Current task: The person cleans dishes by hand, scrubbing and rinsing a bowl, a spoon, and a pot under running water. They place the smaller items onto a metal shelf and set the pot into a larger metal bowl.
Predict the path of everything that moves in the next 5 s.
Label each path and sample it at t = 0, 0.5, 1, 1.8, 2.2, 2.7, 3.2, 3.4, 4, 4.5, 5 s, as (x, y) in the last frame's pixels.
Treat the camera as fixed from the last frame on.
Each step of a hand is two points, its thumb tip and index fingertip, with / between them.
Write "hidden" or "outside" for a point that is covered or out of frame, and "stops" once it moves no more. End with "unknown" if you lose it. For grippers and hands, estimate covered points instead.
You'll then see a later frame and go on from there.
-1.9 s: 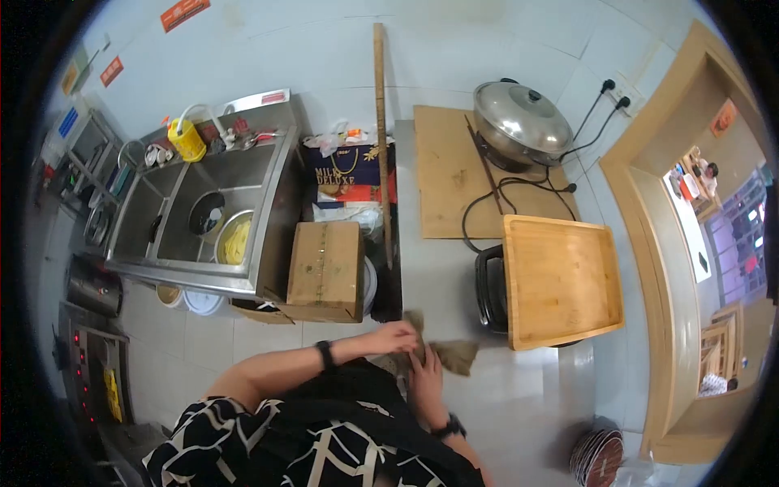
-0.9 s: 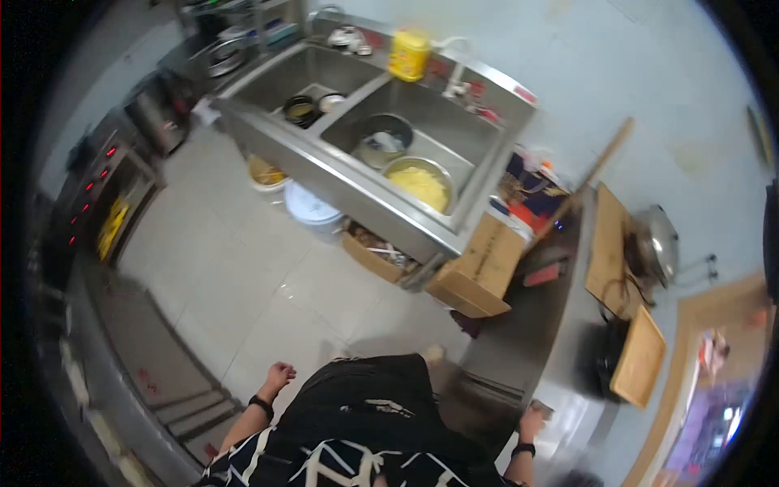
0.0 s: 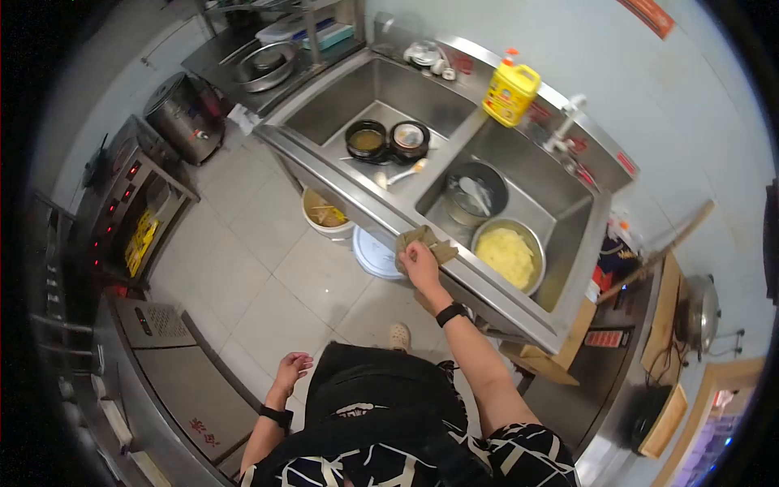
brown cleaning cloth: (426, 245) (392, 213) (398, 219) (406, 225) stops
orange and white bowl: (409, 138) (409, 138) (409, 138) (409, 138) (409, 138) (409, 134) (406, 124) (386, 101) (325, 79) stops
steel wool scrubber: (409, 138) (409, 138) (409, 138) (409, 138) (409, 138) (411, 135) (392, 120) (382, 113) (342, 85) (329, 98) (329, 90)
left hand: (303, 357)/(306, 356) (181, 220)/(197, 206) (151, 97)/(158, 90) (286, 123)/(294, 119) (291, 117)/(298, 115) (291, 122)/(300, 121) (292, 121)/(301, 118) (329, 111)/(340, 109) (318, 81)/(331, 85) (323, 77)/(332, 79) (327, 73)/(336, 76)
right hand: (403, 255)/(408, 252) (395, 208)/(405, 208) (387, 222)/(395, 198) (349, 142)/(358, 147) (373, 125)/(376, 127) (398, 141)/(407, 133) (394, 133)/(398, 133) (368, 114)/(373, 113) (338, 81)/(345, 78) (326, 104)/(325, 91) (322, 95)/(324, 85)

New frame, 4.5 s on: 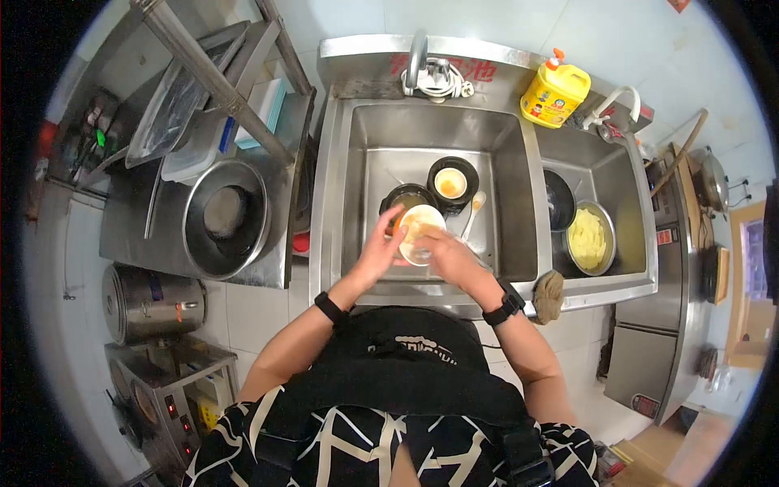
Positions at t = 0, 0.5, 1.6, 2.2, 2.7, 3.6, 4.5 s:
orange and white bowl: (421, 234) (411, 222) (421, 217) (405, 238) (402, 254) (394, 262) (394, 262)
orange and white bowl: (450, 183) (450, 183) (450, 183) (450, 183) (450, 180) (423, 208) (409, 217)
steel wool scrubber: (425, 243) (434, 242) (443, 181) hidden hidden (419, 207) hidden
left hand: (405, 226)/(404, 211) (393, 211)/(397, 199) (413, 229)/(422, 228) (385, 249)/(389, 236) (394, 266)/(393, 259) (409, 199)/(419, 203) (393, 196)/(405, 200)
right hand: (433, 257)/(417, 241) (432, 256)/(426, 242) (436, 187)/(435, 171) (458, 203)/(457, 202) (452, 193)/(451, 189) (408, 221)/(411, 215) (412, 246)/(410, 236)

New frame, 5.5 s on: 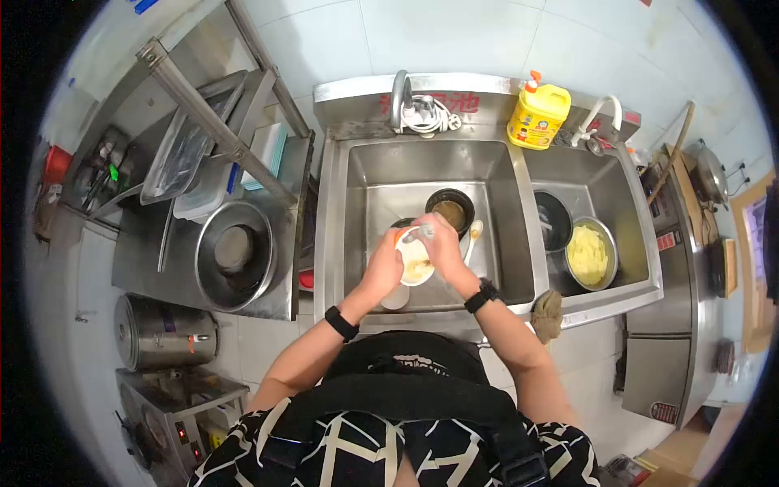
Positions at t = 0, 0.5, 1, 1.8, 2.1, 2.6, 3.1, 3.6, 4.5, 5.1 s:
orange and white bowl: (414, 257) (406, 238) (417, 237) (413, 220) (413, 238) (409, 216) (410, 233) (411, 240) (404, 240) (396, 268)
steel wool scrubber: (420, 233) (426, 250) (440, 224) (433, 237) (425, 209) (432, 238) (405, 248) (416, 236) (430, 206) hidden
left hand: (394, 251)/(402, 232) (403, 249)/(386, 226) (395, 236)/(407, 212) (395, 227)/(402, 200) (405, 226)/(410, 206) (388, 202)/(390, 197) (385, 215)/(395, 217) (389, 218)/(402, 215) (399, 261)/(413, 258) (390, 275)/(394, 268)
right hand: (415, 236)/(415, 226) (405, 249)/(407, 242) (427, 222)/(429, 219) (412, 230)/(411, 226) (425, 219)/(423, 204) (412, 238)/(411, 240) (406, 263)/(398, 250) (416, 242)/(414, 240) (417, 217)/(412, 203) (408, 248)/(403, 252)

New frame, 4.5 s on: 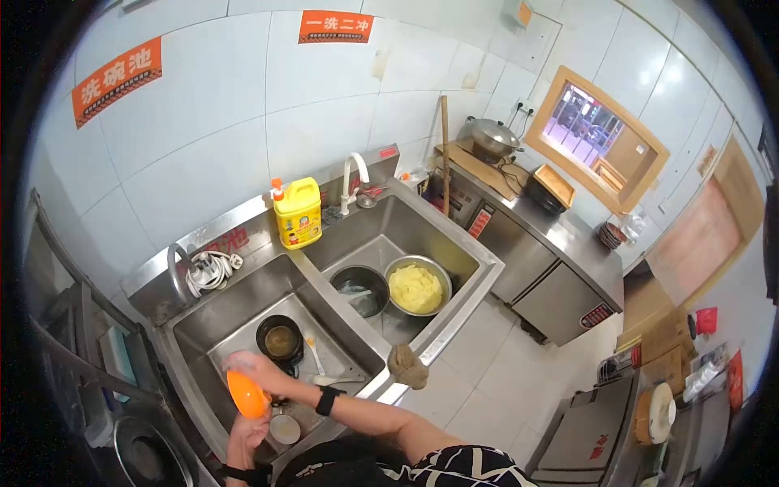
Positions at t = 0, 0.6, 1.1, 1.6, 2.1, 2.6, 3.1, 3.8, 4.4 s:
orange and white bowl: (247, 392) (264, 414) (286, 425) (288, 434) (283, 428) stops
steel wool scrubber: (240, 360) hidden hidden hidden hidden hidden hidden (283, 373) (283, 374)
white soup spoon: (314, 352) (314, 352) (314, 352) (311, 341) (286, 368) (271, 367) (282, 388) (284, 383) (279, 382)
left hand: (254, 411)/(262, 403) (261, 423)/(260, 415) (277, 430)/(272, 429) (286, 444)/(283, 443) (280, 390)/(283, 391) (274, 399)/(278, 400) (279, 403)/(282, 402) (282, 403)/(290, 411) (290, 412)/(290, 415)
right hand: (236, 375)/(227, 366) (256, 395)/(256, 399) (314, 351)/(318, 351) (309, 346)/(317, 347) (281, 382)/(284, 382) (269, 369)/(269, 366) (274, 366)/(273, 351) (276, 372)/(274, 362) (276, 373)/(280, 363)

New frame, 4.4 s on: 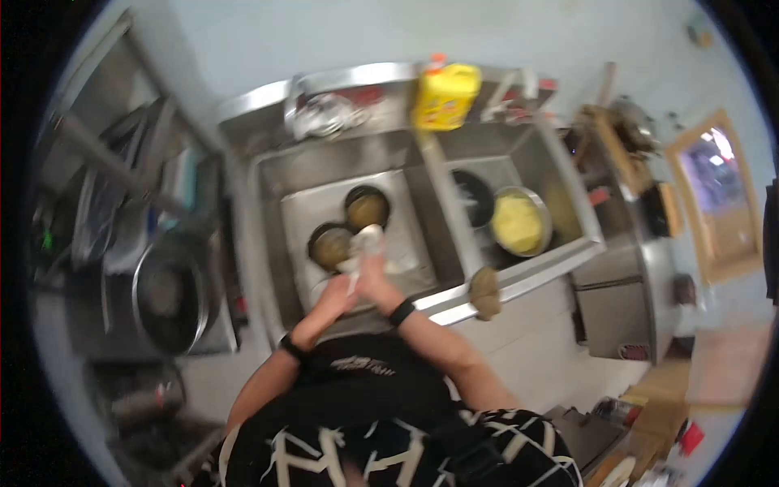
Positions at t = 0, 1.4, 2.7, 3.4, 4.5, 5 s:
steel wool scrubber: (366, 246) (381, 247) (358, 235) (354, 243) (383, 227) (382, 225)
white soup spoon: (362, 253) (326, 297) hidden hidden (306, 315) (306, 315)
white soup spoon: hidden (397, 270) (345, 249) (353, 231) (370, 226) (366, 230)
left hand: (357, 289)/(355, 292) (330, 312)/(329, 306) (354, 278)/(354, 279) (350, 268)/(350, 282) (343, 271)/(346, 284) (349, 277)/(350, 290)
right hand: (360, 243)/(368, 234) (394, 255)/(392, 245) (355, 234)/(360, 223) (357, 234)/(357, 225) (369, 219)/(367, 212) (378, 212)/(377, 206)

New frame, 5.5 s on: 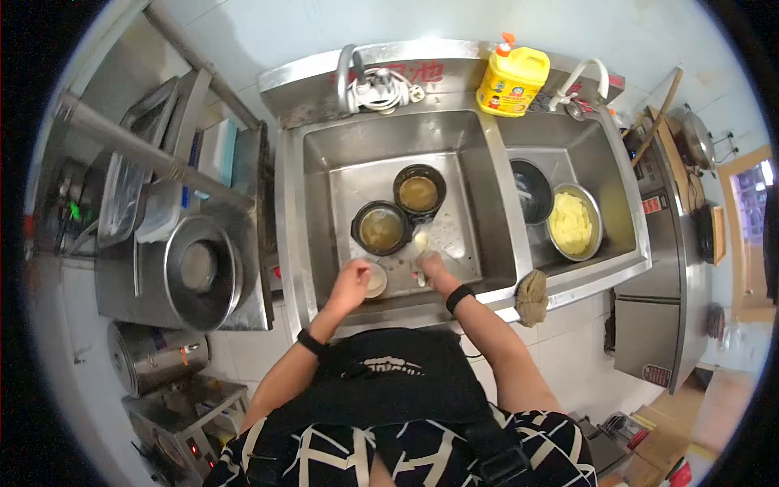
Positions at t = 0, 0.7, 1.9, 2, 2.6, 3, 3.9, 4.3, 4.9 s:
steel wool scrubber: (407, 226) (383, 229) (386, 248) (400, 252) (395, 253) (384, 277) (377, 267) (376, 204) (406, 216)
black clay pot: (381, 228) (377, 222) (387, 261) (384, 260) (377, 263) (371, 259) (369, 241) (348, 229) (373, 238)
left hand: (367, 273)/(367, 270) (366, 275)/(364, 275) (368, 278)/(354, 257) (368, 281)/(351, 259) (357, 288)/(343, 261) (347, 284)/(332, 251) (356, 285)/(317, 251) (328, 249)/(305, 200) (344, 256)/(333, 214)
right hand: (417, 254)/(413, 255) (383, 240)/(377, 232) (386, 263)/(381, 255) (400, 276)/(398, 270) (390, 272)/(382, 264) (388, 289)/(377, 288) (380, 255)/(377, 251) (377, 206)/(369, 184) (401, 219)/(410, 204)

